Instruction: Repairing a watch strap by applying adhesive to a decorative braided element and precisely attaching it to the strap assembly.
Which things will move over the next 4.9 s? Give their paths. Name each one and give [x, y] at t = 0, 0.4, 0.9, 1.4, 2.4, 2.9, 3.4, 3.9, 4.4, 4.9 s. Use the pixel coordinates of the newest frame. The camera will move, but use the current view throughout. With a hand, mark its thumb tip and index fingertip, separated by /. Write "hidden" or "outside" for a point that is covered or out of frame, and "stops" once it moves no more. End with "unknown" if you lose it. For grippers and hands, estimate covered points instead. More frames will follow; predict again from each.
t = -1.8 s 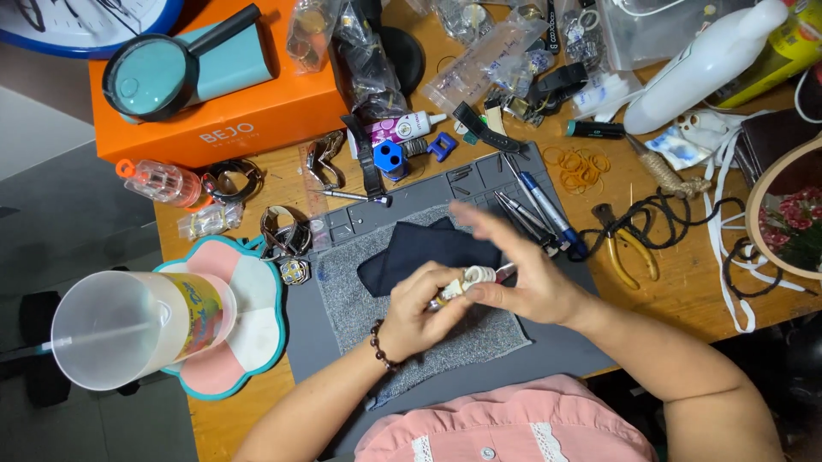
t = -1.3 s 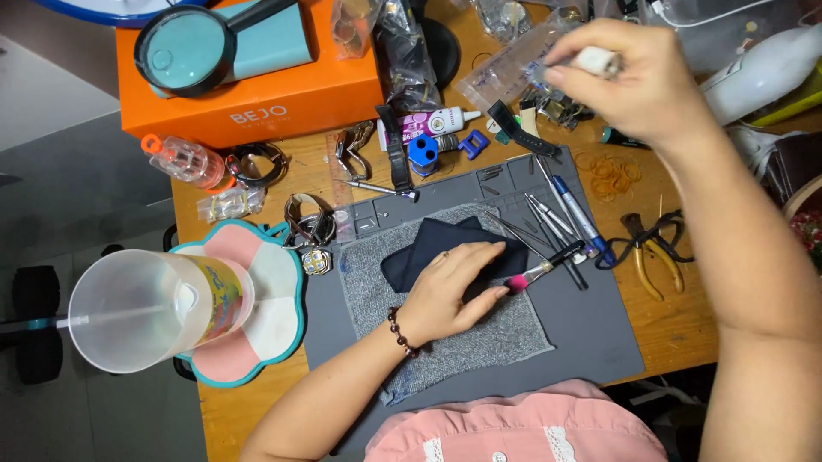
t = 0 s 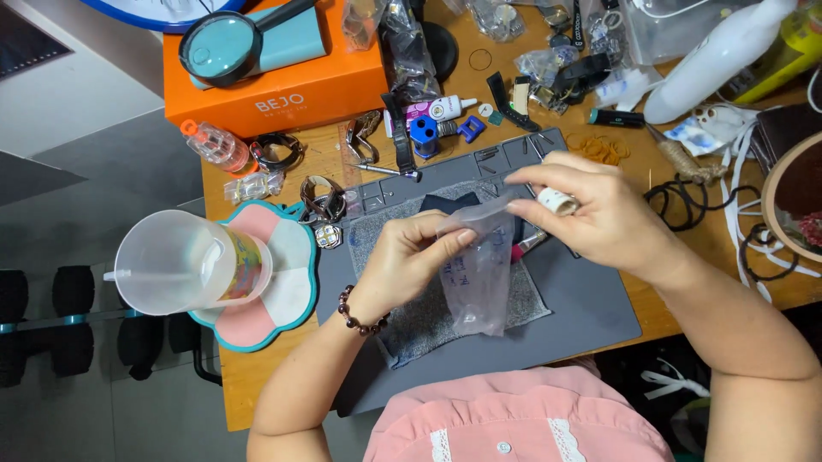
white-strap watch: [556, 201] [528, 286] [534, 304] [492, 213] [508, 222] [446, 252] [436, 258] [442, 256] hidden hidden
small clear plastic bag with blue writing: [478, 269] [465, 280] [473, 290] [450, 299] [458, 301] [436, 311] [432, 309] [417, 302] [428, 295] [431, 291]
left hand: [472, 234]/[472, 246] [473, 263]/[456, 265] [495, 332]/[521, 259] [470, 317]/[498, 284] [482, 321]/[508, 270] [456, 311]/[485, 277] [465, 295]/[475, 255] [413, 236]/[476, 206] [430, 237]/[474, 209] [432, 226]/[487, 236]
right hand: [513, 202]/[509, 184] [497, 283]/[490, 268] [504, 330]/[513, 330] [473, 251]/[442, 203] [472, 256]/[473, 227] [471, 275]/[471, 219] [450, 258]/[438, 236] [460, 251]/[438, 235] [450, 263]/[436, 259] [449, 250]/[419, 226]

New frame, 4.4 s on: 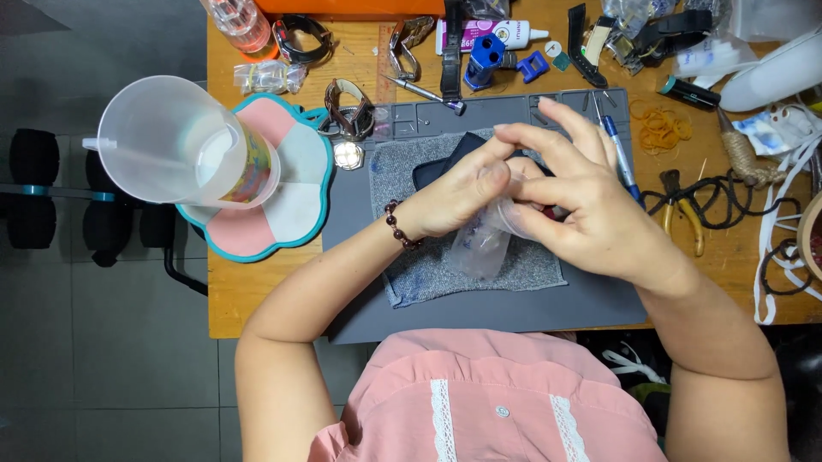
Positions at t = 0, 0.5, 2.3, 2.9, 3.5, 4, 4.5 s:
dark navy cloth: [452, 158] [452, 158] [452, 158] [540, 157] [750, 125] stops
black leather strap watch: [673, 28] [673, 28] [673, 28] [673, 28] [623, 47] [576, 65] [522, 162]
left hand: [506, 171]/[549, 152] [499, 160]/[548, 187] [543, 217]/[557, 207] [520, 166]/[527, 142] [497, 133]/[487, 143] [492, 110]/[487, 80] [493, 166]/[478, 181]
right hand: [509, 207]/[493, 199] [524, 191]/[483, 158] outside [600, 137]/[577, 102] [612, 38]/outside [612, 11]/[616, 48] [663, 142]/[656, 124]

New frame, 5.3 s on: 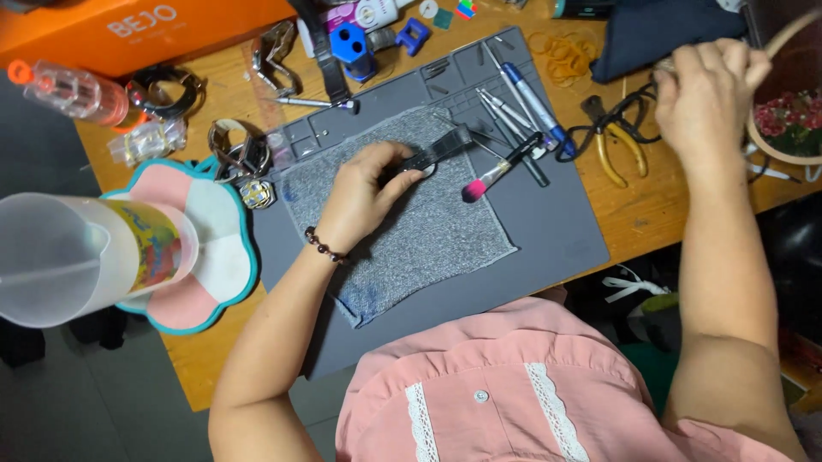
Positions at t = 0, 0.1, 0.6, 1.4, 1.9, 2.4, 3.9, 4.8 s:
black leather strap watch: [434, 150] [432, 158] [424, 157] [430, 163] [419, 166] [418, 170] [425, 152] [451, 130]
awl with twine-wrapped handle: [688, 63] [690, 63] [482, 123] [436, 123] [435, 145] [430, 150] [436, 146] [444, 150]
left hand: [419, 174]/[410, 159] [419, 181]/[409, 160] [410, 179]/[396, 163] [405, 169]/[398, 156] [410, 183]/[406, 163] [412, 185]/[402, 173] [410, 185]/[415, 168] [440, 162]/[438, 140]
right hand: [669, 73]/[679, 66] [690, 65]/[697, 44] [486, 109]/[497, 92] [425, 120]/[442, 105] [419, 146]/[436, 131] [418, 146]/[435, 132] [410, 148]/[430, 132] [450, 161]/[455, 96]

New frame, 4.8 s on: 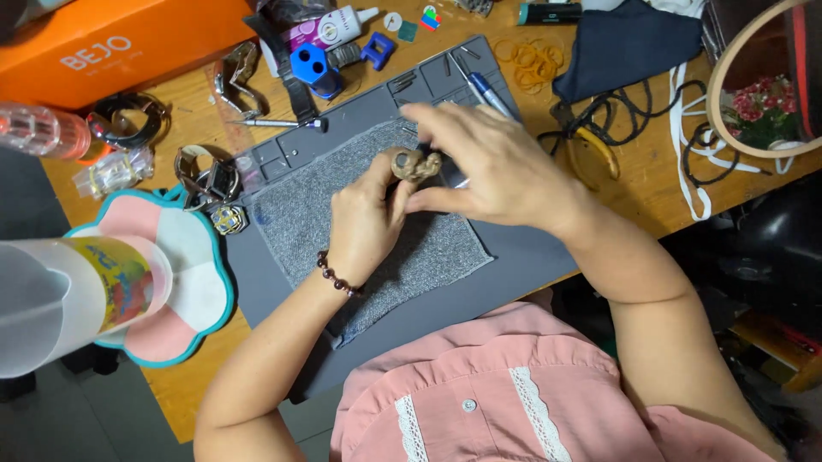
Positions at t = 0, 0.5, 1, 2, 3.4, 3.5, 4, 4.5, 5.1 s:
black leather strap watch: [422, 143] [438, 128] [429, 137] hidden [442, 145] [439, 148] [429, 156] stops
awl with twine-wrapped handle: [415, 166] [409, 159] [409, 160] [392, 163] [410, 160] [407, 161] [398, 157] [395, 156] [400, 161]
blue hexagonal metal block with holes: [315, 71] [315, 71] [315, 71] [425, 150] [480, 99] [486, 105] [463, 118] stops
left hand: [412, 177]/[409, 155] [412, 170]/[402, 155] [407, 178]/[393, 158] [399, 177]/[389, 165] [408, 181]/[390, 172] [408, 182]/[384, 177] [398, 176]/[387, 159] [402, 177]/[393, 157] [402, 176]/[395, 152]
right hand: [416, 182]/[418, 115] [597, 146]/[601, 136] [347, 107]/[326, 41] [416, 184]/[410, 120] [448, 137]/[449, 96] [457, 139]/[460, 108] [437, 149]/[450, 128] stops

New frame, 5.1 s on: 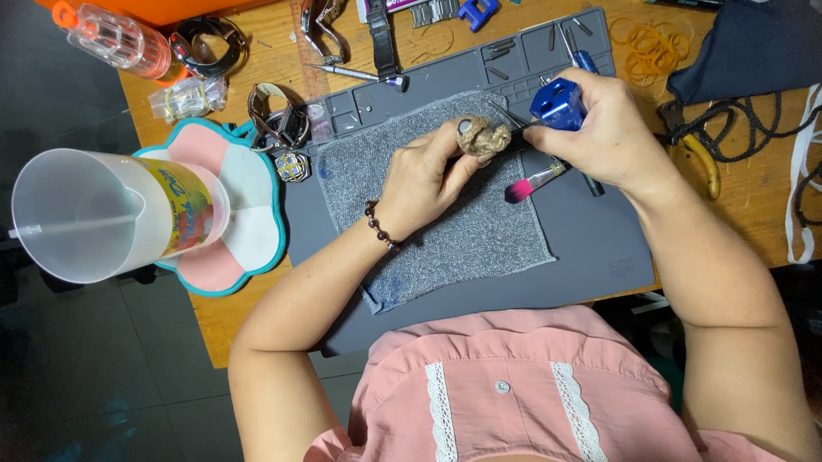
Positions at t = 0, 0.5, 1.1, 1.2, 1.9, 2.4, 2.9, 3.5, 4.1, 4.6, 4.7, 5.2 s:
black leather strap watch: [516, 141] [517, 140] [517, 141] [517, 141] hidden hidden hidden [510, 141] [494, 146] [505, 146] stops
awl with twine-wrapped handle: [482, 137] [479, 135] [482, 137] [483, 137] [485, 145] [485, 140] [491, 138] [480, 127] [449, 105] [473, 122] [474, 122] [481, 131]
blue hexagonal metal block with holes: [557, 105] [560, 101] [560, 102] [561, 101] [530, 127] [531, 115] [566, 87] [563, 101] [548, 115] stops
left hand: [480, 155]/[478, 127] [483, 158]/[474, 136] [482, 158]/[479, 131] [481, 157]/[477, 132] [482, 159]/[480, 134] [482, 159]/[473, 145] [481, 159]/[478, 133] [482, 153]/[469, 133] [466, 139]/[452, 105] [481, 152]/[468, 140] [482, 152]/[468, 138] [486, 156]/[469, 145]
right hand: [525, 133]/[543, 118] [527, 130]/[544, 116] [527, 129]/[545, 116] [528, 130]/[545, 116] [507, 161]/[522, 69] [496, 150]/[515, 59] [524, 123]/[553, 51] [519, 129]/[544, 118] [520, 138]/[542, 120] stops

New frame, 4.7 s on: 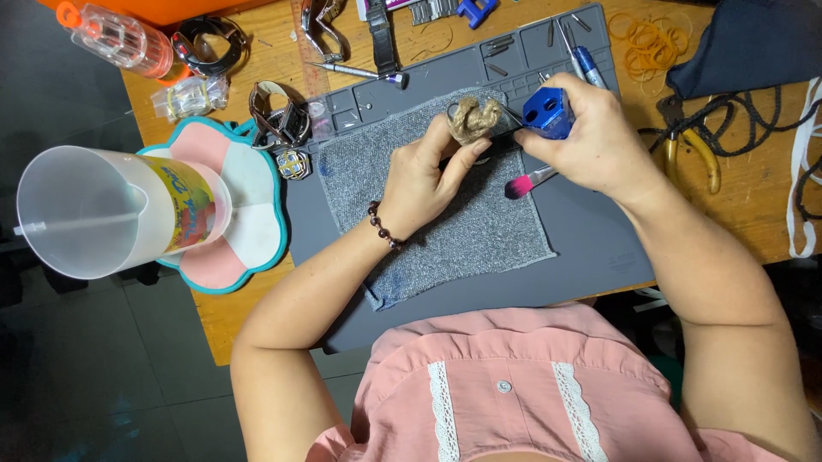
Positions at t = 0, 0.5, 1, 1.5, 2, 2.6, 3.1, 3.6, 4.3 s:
awl with twine-wrapped handle: [471, 118] [479, 127] [487, 130] [477, 137] [472, 136] [490, 131] [466, 110] [467, 118] [476, 117]
blue hexagonal metal block with holes: [547, 113] [547, 112] [553, 104] [528, 114] [518, 110] [585, 80] [550, 104] stops
left hand: [480, 148]/[466, 134] [484, 152]/[467, 142] [486, 155]/[483, 127] [487, 156]/[485, 129] [484, 157]/[472, 144] [485, 157]/[479, 127] [472, 140]/[456, 125] [478, 146]/[469, 117] [481, 146]/[473, 120]
right hand: [520, 137]/[540, 120] [518, 136]/[539, 120] [520, 130]/[541, 103] [494, 149]/[512, 38] [472, 149]/[490, 54] [526, 109]/[568, 74] [512, 130]/[537, 110] stops

